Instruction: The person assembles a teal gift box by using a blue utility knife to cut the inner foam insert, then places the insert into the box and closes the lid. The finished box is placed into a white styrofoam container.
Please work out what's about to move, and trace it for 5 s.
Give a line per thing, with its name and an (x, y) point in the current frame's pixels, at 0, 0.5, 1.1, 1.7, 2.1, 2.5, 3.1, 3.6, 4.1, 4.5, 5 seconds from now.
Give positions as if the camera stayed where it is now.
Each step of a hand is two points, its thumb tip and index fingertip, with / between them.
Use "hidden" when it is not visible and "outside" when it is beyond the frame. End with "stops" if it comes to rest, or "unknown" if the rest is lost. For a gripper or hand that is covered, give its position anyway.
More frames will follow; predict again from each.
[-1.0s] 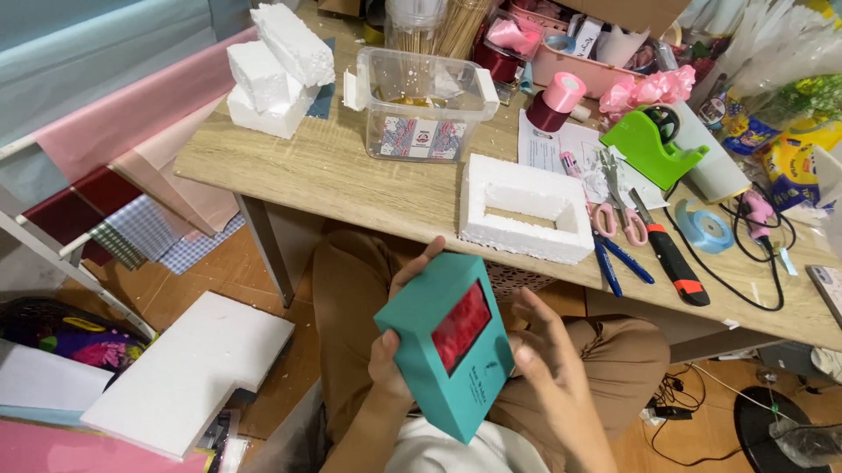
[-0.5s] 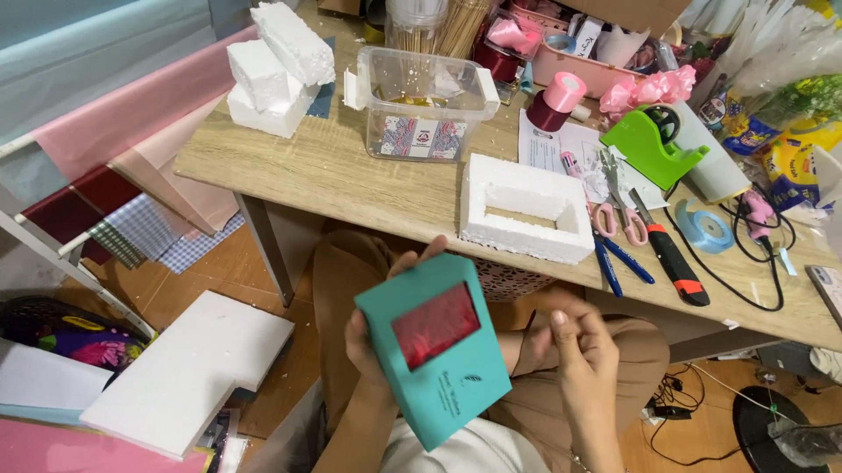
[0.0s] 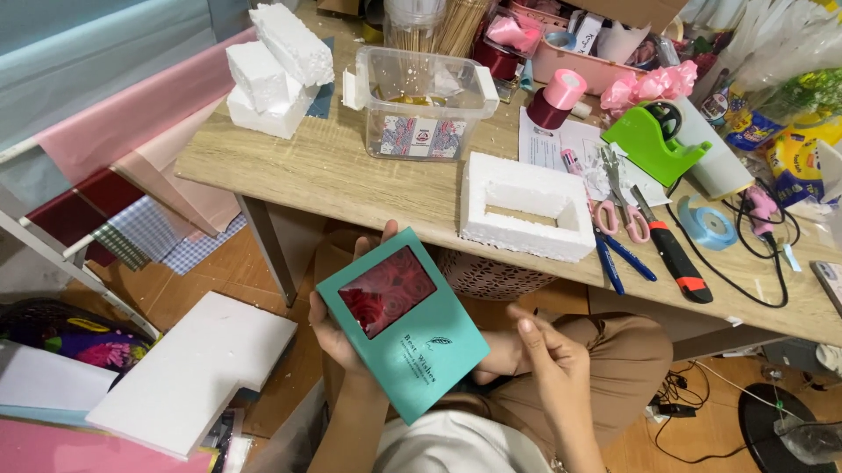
teal gift box with rose window: (403, 323) (483, 300) (496, 310) (498, 308) (484, 291) (472, 285) (550, 249) (579, 160) (578, 172) (567, 175) (554, 179)
left hand: (318, 292)/(364, 241) (395, 287)/(415, 243) (433, 286)/(448, 271) (437, 292)/(445, 267) (423, 285)/(431, 259) (405, 285)/(421, 263) (485, 227)/(480, 192) (528, 141)/(504, 118) (531, 176)/(513, 135) (518, 184)/(507, 143) (508, 183)/(494, 145)
right hand: (523, 324)/(533, 367) (509, 349)/(520, 312) (597, 316)/(573, 289) (684, 335)/(622, 341) (557, 389)/(556, 416) (434, 371)/(423, 370) (596, 304)/(595, 249) (656, 202)/(651, 182) (618, 189)/(632, 152) (609, 191)/(627, 153) (591, 195)/(611, 161)

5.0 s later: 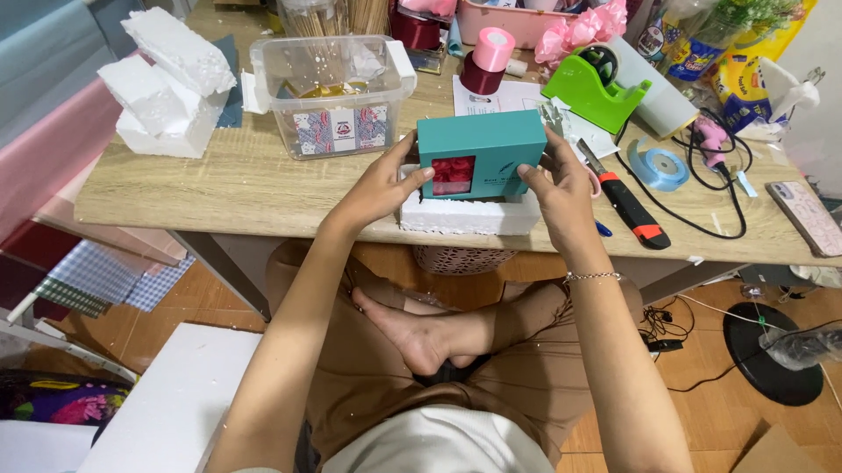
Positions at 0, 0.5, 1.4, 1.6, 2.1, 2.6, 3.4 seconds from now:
teal gift box with rose window: (480, 156) (478, 162) (478, 168) (478, 169) (476, 172) (471, 177) (474, 181)
left hand: (432, 170)/(414, 129) (431, 171)/(415, 132) (429, 173)/(417, 131) (431, 175)/(418, 132) (430, 179)/(419, 135) (411, 173)/(424, 152) (352, 234)/(335, 187)
right hand: (522, 167)/(538, 125) (517, 174)/(531, 137) (513, 186)/(530, 147) (513, 187)/(534, 146) (511, 193)/(526, 156) (536, 201)/(524, 156) (595, 205)/(581, 196)

